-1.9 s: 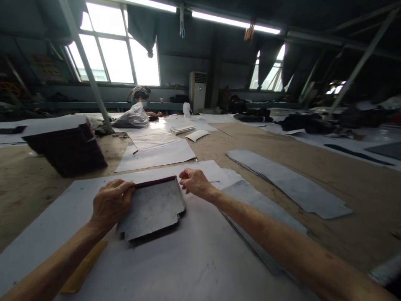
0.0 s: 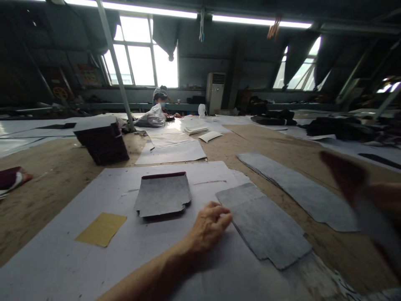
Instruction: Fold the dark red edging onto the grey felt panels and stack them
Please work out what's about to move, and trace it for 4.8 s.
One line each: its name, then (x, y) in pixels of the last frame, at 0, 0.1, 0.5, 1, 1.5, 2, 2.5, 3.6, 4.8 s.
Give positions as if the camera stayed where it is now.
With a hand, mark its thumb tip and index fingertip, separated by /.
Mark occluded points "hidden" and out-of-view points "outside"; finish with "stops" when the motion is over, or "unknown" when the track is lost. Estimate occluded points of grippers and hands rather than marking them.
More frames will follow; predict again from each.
grey felt panel with dark red edging: hidden hidden (183, 285) (184, 278) (180, 268) (180, 260) (183, 256) (163, 262) (145, 255)
left hand: (230, 218)/(232, 219) (214, 202)/(221, 221) (170, 246)/(176, 244) (173, 240)/(183, 234) (168, 237)/(184, 240) (171, 242)/(185, 240) (171, 240)/(185, 239) (151, 241)/(167, 240) (140, 281)/(154, 270)

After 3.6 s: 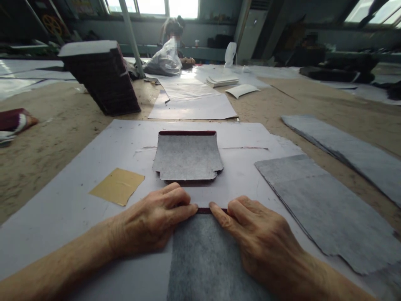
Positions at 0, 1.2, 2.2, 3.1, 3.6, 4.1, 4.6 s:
grey felt panel with dark red edging: (210, 259) (200, 249) (231, 266) (244, 282) (250, 279) (251, 264) (250, 267)
left hand: (179, 211)/(199, 213) (171, 260)/(186, 245) (183, 241)/(194, 227) (243, 239)/(253, 240) (243, 222)/(256, 223) (250, 207)/(261, 206) (253, 216)/(259, 216)
right hand: (234, 222)/(211, 209) (230, 223)/(186, 206) (285, 215)/(267, 211) (276, 228)/(270, 234) (274, 228)/(267, 233) (263, 213)/(268, 225) (263, 218)/(261, 230)

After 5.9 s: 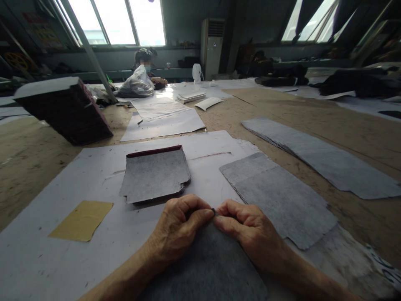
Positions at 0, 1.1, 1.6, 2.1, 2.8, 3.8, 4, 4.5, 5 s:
grey felt panel with dark red edging: (204, 263) (213, 243) (149, 183) (156, 173) stops
grey felt panel with dark red edging: (278, 196) (278, 196) (278, 196) (278, 196) (278, 196) (314, 196) (309, 192) (354, 219) hidden
left hand: (211, 210)/(212, 219) (195, 241)/(186, 260) (116, 153)/(114, 165) (130, 152)/(128, 156) (121, 155)/(122, 147) (250, 221)/(263, 212) (245, 215)/(255, 203) (242, 210)/(252, 198) (231, 194)/(234, 197)

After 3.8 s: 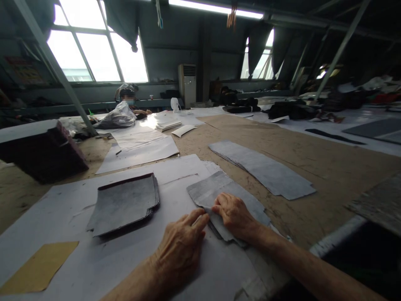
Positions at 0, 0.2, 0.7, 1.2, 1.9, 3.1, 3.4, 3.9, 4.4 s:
grey felt panel with dark red edging: (227, 203) (222, 202) (225, 213) (229, 234) (155, 292) (151, 285) (152, 288) outside (139, 293)
left hand: (199, 233)/(210, 223) (198, 229)/(206, 217) (197, 225)/(206, 213) (182, 212)/(190, 214) (137, 253)/(154, 237) (142, 249)/(157, 238) (142, 248)/(157, 238) (141, 250)/(153, 248) (114, 256)/(135, 245)

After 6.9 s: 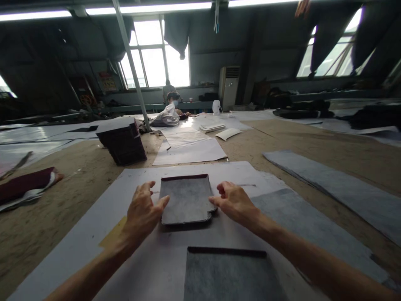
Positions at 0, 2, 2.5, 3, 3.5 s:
left hand: (166, 200)/(157, 191) (167, 188)/(156, 184) (169, 186)/(167, 190) (168, 183)/(166, 186) (172, 188)/(170, 187)
right hand: (211, 203)/(215, 200) (209, 185)/(216, 188) (198, 186)/(205, 190) (194, 187)/(199, 191) (192, 190)/(193, 181)

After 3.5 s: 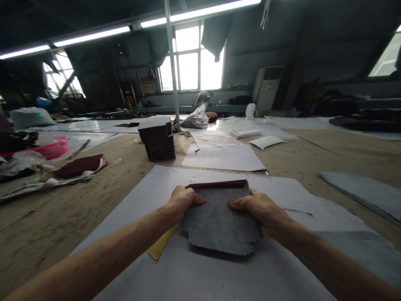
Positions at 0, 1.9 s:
stack of edged grey felt panels: (219, 217) (221, 185)
left hand: (204, 196)/(201, 195) (194, 215)/(193, 202)
right hand: (229, 205)/(228, 194) (321, 243)/(314, 240)

